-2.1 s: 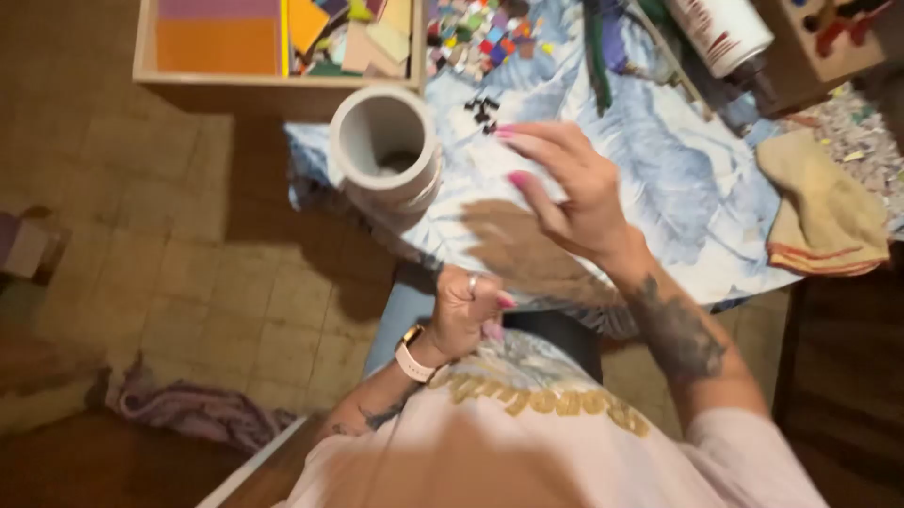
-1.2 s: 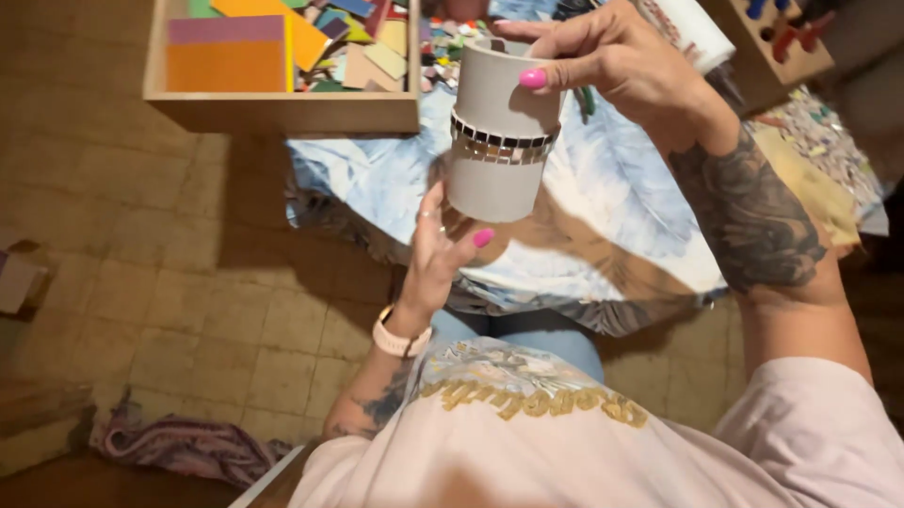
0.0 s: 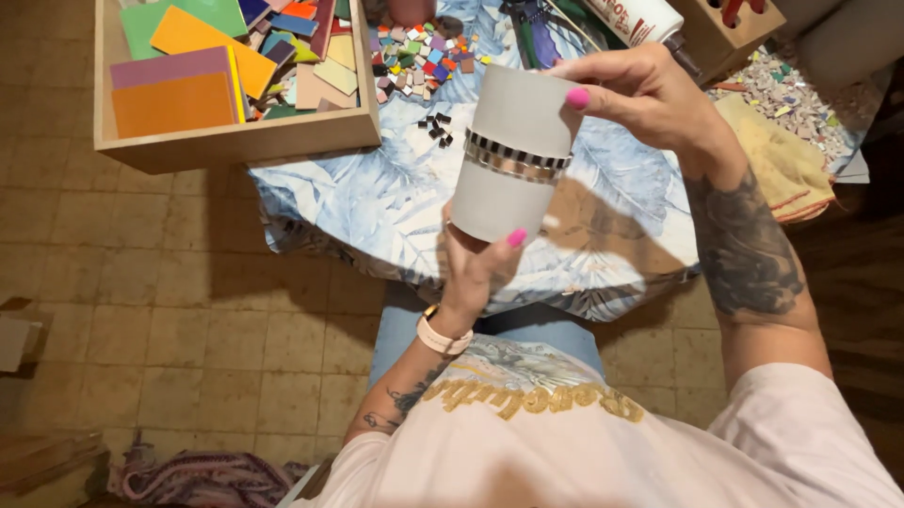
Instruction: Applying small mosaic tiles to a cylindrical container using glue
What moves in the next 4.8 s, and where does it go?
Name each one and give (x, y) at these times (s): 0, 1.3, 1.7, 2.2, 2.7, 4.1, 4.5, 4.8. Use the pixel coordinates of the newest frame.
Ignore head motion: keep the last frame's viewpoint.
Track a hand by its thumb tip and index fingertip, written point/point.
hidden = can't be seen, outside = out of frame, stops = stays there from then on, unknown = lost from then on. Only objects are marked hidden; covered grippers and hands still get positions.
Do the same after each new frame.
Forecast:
grey cylindrical container with mosaic band: (516, 155) (553, 218) (510, 223) (498, 183) (483, 172) stops
white glue bottle with brown nozzle: (638, 17) (638, 17) (638, 17) (626, 21) (705, 101) (675, 150) (699, 190) (649, 177)
left hand: (523, 241)/(474, 189) (493, 271)/(527, 240) (507, 283)/(520, 231) (508, 234)/(514, 199) (503, 219)/(508, 197) (494, 227)/(503, 208) stops
right hand: (572, 99)/(547, 79) (580, 132)/(559, 149) outside (605, 36)/outside (718, 110)/(754, 25) (641, 181)/(704, 99) (604, 195)/(771, 183) (604, 197)/(656, 151)

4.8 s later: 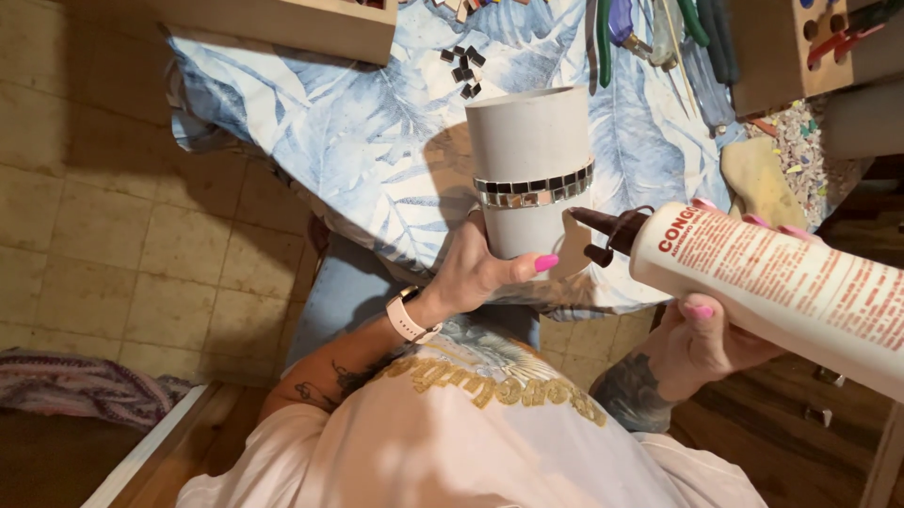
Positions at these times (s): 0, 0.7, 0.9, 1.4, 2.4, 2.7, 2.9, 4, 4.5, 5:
white glue bottle with brown nozzle: (780, 291) (778, 294) (774, 295) (770, 298) (764, 299) (778, 293) (780, 286) (813, 267) (833, 244) (817, 146)
left hand: (544, 263)/(547, 230) (545, 263)/(550, 223) (561, 269)/(538, 226) (556, 271)/(537, 230) (547, 267)/(544, 249) (548, 266)/(549, 230) (549, 266)/(552, 224) (556, 269)/(554, 199) stops
right hand: (703, 284)/(823, 280) (709, 283)/(822, 285) (701, 276)/(836, 292) (690, 260)/(846, 302) (708, 290)/(826, 297) (715, 291)/(822, 295) (721, 290)/(826, 301) (738, 273)/(799, 263) (738, 253)/(798, 233) (768, 168)/(736, 144)

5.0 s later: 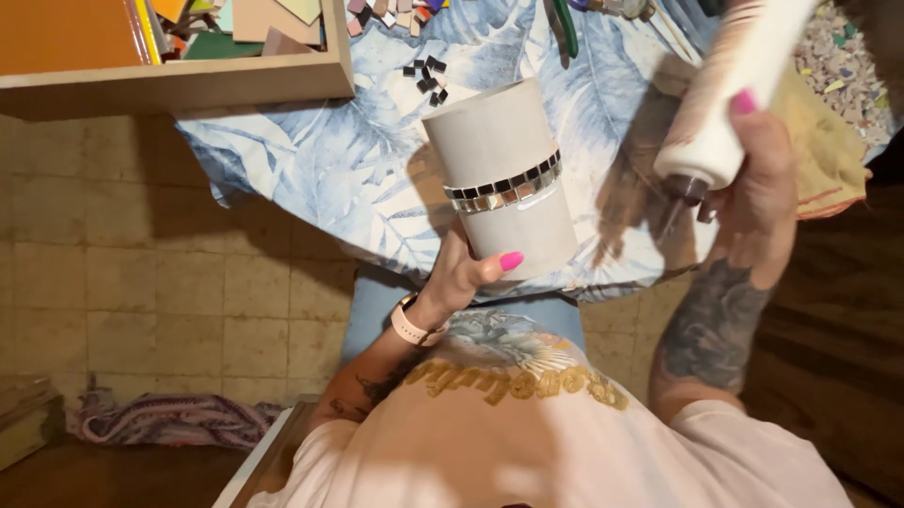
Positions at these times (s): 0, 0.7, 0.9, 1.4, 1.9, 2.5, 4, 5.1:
grey cylindrical container with mosaic band: (501, 181) (396, 216) (386, 210) (381, 207) (450, 193) (495, 190) stops
white glue bottle with brown nozzle: (737, 82) (586, 101) stops
small black mosaic tile: (442, 95) (442, 95) (442, 95) (440, 94) (565, 149) (586, 220) (537, 215) (535, 213)
left hand: (518, 259)/(516, 189) (438, 289)/(404, 226) (422, 284)/(399, 222) (405, 273)/(403, 211) (461, 271)/(479, 206) (531, 255)/(525, 211) (527, 257)/(522, 219) (522, 259)/(515, 209)
right hand: (728, 110)/(705, 89) (533, 139)/(544, 118) (471, 134)/(469, 111) (427, 91)/(433, 86) (556, 141)/(569, 132) (570, 228)/(594, 219) (519, 220)/(550, 211) (517, 211)/(544, 210)

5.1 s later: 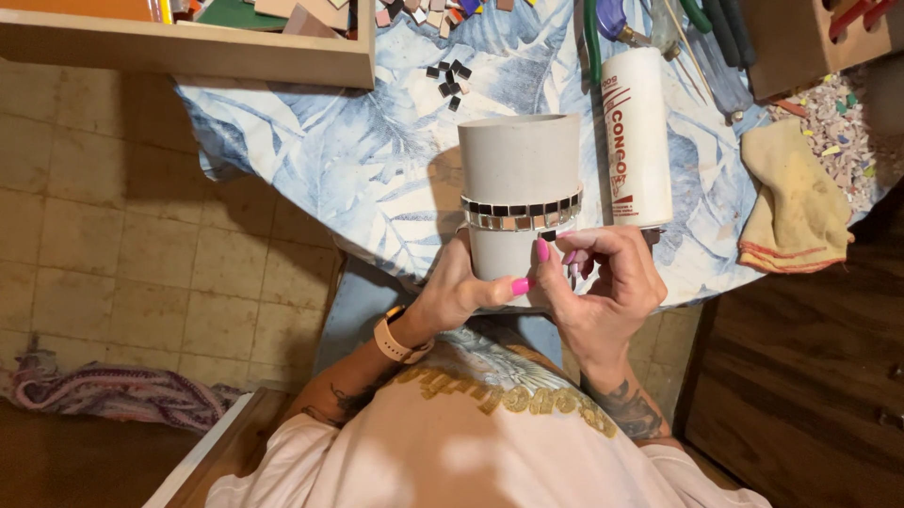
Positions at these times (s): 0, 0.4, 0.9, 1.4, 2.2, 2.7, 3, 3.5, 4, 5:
grey cylindrical container with mosaic band: (520, 209) (520, 208) (521, 209) (521, 208) (520, 210) (522, 211) (523, 211) (523, 211) (521, 211) (464, 241)
small black mosaic tile: (548, 236) (548, 236) (548, 237) (549, 236) (543, 239) (545, 239) (546, 239) (544, 239) (544, 240) (490, 272)
left hand: (540, 287)/(534, 232) (542, 284)/(531, 229) (544, 287)/(525, 228) (542, 286)/(523, 225) (541, 283)/(533, 226) (542, 287)/(534, 233) (543, 285)/(534, 236) (538, 286)/(537, 239) (534, 286)/(538, 246) (468, 321)/(447, 264)
right hand: (541, 237)/(568, 240) (541, 237)/(569, 240) (542, 237)/(568, 240) (541, 237)/(568, 243) (571, 263)/(573, 256) (552, 258)/(555, 257) (547, 262)/(547, 256) (547, 259)/(549, 252) (557, 263)/(549, 252) (500, 114)/(490, 96)

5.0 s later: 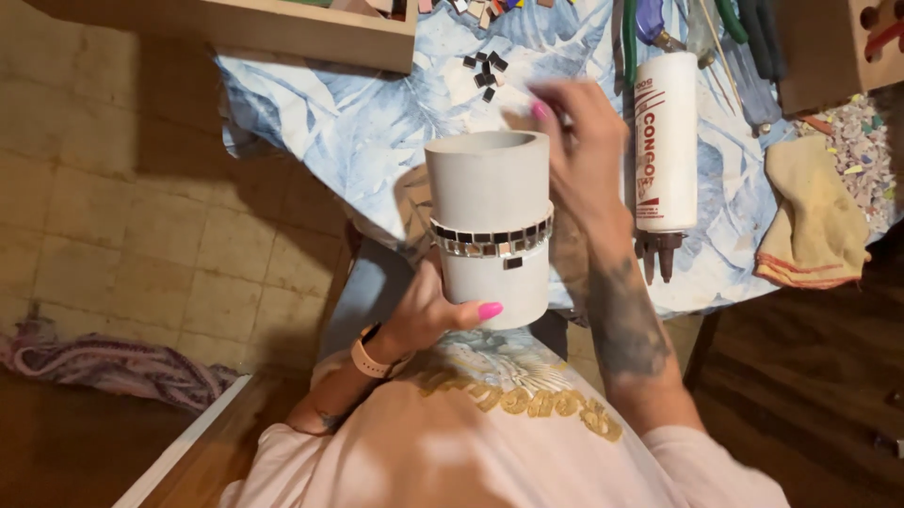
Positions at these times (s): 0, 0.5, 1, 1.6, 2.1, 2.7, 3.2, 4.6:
grey cylindrical container with mosaic band: (490, 230) (497, 236) (552, 209) (567, 204) stops
small black mosaic tile: (514, 262) (514, 267) (560, 238) (573, 231) stops
small black mosaic tile: (469, 62) (553, 115) (656, 179) (606, 232) (603, 236) (595, 233) stops
left hand: (491, 309)/(470, 252) (486, 317)/(478, 264) (530, 286)/(563, 227) (567, 278)/(576, 222) (570, 282)/(579, 226) (569, 279)/(573, 223) (566, 276)/(577, 228) (569, 278)/(581, 228)
right hand: (539, 105)/(531, 86) (465, 56)/(478, 57) (658, 186)/(662, 170) (599, 235)/(604, 230) (604, 237)/(617, 233) (602, 237)/(616, 230) (600, 233)/(608, 230) (601, 232)/(607, 234)

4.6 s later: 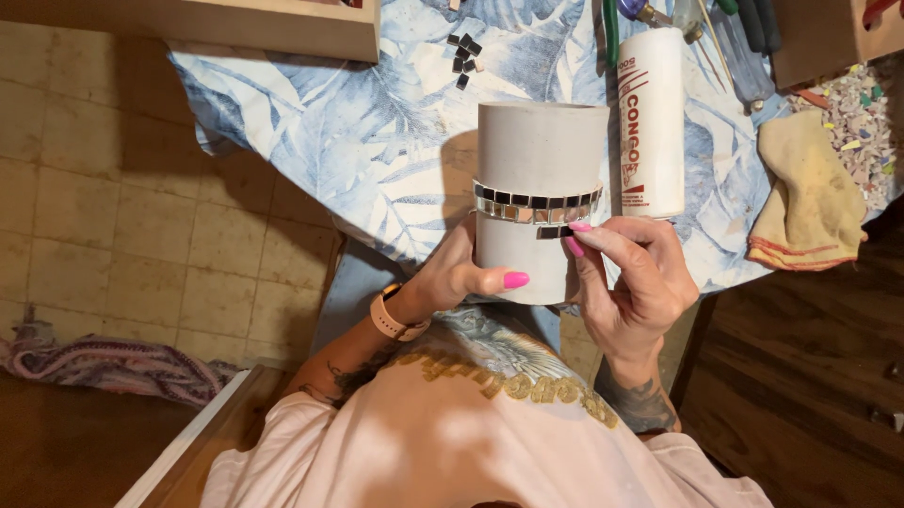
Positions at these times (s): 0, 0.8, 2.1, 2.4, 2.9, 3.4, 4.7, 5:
grey cylindrical container with mosaic band: (538, 203) (537, 201) (534, 205) (538, 213) (543, 224) stops
small black mosaic tile: (547, 233) (547, 231) (540, 233) (542, 245) (543, 257) stops
small black mosaic tile: (565, 231) (565, 228) (560, 232) (563, 244) (562, 257) stops
left hand: (540, 280)/(555, 224) (542, 280)/(557, 218) (535, 281)/(553, 218) (530, 287)/(548, 231) (528, 293)/(553, 238) (525, 293)/(550, 243) (528, 289)/(553, 236) (529, 289)/(552, 236)
right hand: (573, 230)/(578, 232) (587, 255)/(582, 247) (634, 278)/(624, 249) (589, 276)/(600, 259) (563, 261)/(583, 252) stops

